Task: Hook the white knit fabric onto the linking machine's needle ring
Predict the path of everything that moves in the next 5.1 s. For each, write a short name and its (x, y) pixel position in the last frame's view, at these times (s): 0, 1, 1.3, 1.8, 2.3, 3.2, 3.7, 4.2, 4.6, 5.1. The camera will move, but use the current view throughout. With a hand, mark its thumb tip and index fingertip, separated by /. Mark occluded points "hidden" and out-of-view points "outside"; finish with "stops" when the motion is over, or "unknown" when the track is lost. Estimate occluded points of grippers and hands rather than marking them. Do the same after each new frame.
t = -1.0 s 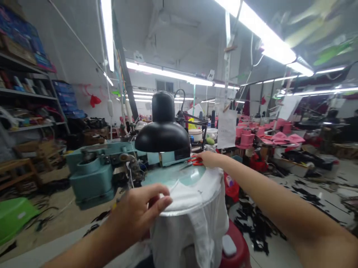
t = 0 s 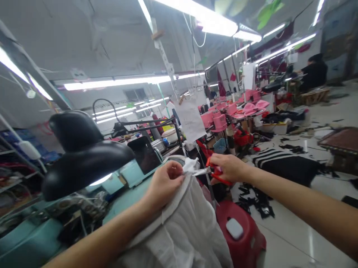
white knit fabric: (182, 223) (176, 248) (172, 255) outside outside outside outside outside outside outside
red-handled scissors: (211, 171) (206, 183) (202, 191) (198, 208) (186, 230) (164, 227) (153, 192) stops
left hand: (187, 177)/(183, 175) (178, 191)/(173, 192) (184, 193)/(178, 194) (162, 220)/(159, 216) (123, 221)/(128, 213) (57, 263)/(81, 243) outside outside (86, 261)/(92, 262) outside
right hand: (210, 182)/(208, 169) (203, 194)/(200, 179) (199, 204)/(199, 185) (192, 225)/(197, 201) (171, 260)/(182, 223) (137, 251)/(150, 224) (145, 217)/(148, 207) (118, 242)/(125, 224) (88, 263)/(100, 255) outside

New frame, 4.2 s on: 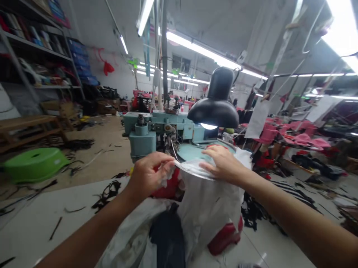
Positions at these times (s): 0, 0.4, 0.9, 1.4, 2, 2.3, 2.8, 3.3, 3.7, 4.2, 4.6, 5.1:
white knit fabric: (210, 197) (200, 190) (179, 186) (177, 181) (177, 182) (182, 185) stops
left hand: (173, 162)/(174, 159) (183, 162)/(183, 165) (174, 170)/(176, 166) (175, 166)/(177, 169) (175, 172)/(175, 170) (181, 172)/(183, 172) (181, 173)/(182, 175) (180, 173)/(181, 174) stops
right hand: (202, 164)/(203, 158) (194, 163)/(194, 164) (191, 175)/(182, 173) (190, 178)/(181, 176) (189, 181)/(181, 176) (189, 186)/(181, 178) (189, 185)/(179, 175) (186, 186)/(179, 178) (187, 185)/(180, 178) (184, 184)/(180, 177) (186, 175)/(180, 171) (182, 179)/(177, 173)

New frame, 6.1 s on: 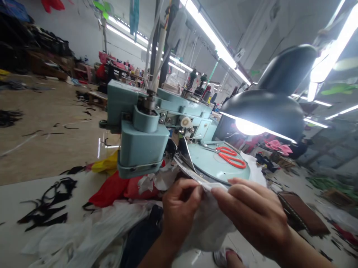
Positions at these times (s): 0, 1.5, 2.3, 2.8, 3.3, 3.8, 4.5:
white knit fabric: (211, 216) (209, 214) (223, 210) (225, 213) stops
left hand: (200, 186)/(199, 188) (202, 187)/(202, 193) (201, 190)/(205, 189) (206, 187)/(201, 188) (205, 188)/(201, 188) (204, 186)/(200, 189) (205, 190)/(209, 187)
right hand: (228, 205)/(213, 193) (223, 201)/(210, 191) (253, 191)/(246, 189) (256, 198)/(247, 199) (252, 195)/(245, 195) (248, 193)/(243, 193) (250, 198)/(242, 195)

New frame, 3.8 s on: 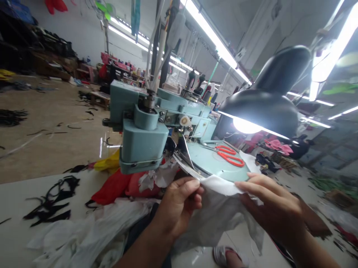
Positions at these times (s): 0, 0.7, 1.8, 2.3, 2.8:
white knit fabric: (221, 207) (219, 209) (236, 212) (244, 217) (244, 220)
left hand: (202, 183)/(199, 186) (203, 186)/(206, 184) (217, 189)/(217, 183) (219, 192)/(219, 191) (218, 194)/(221, 191)
right hand: (245, 190)/(239, 189) (247, 195)/(238, 192) (263, 204)/(256, 204) (279, 208)/(276, 208) (278, 208)/(275, 207)

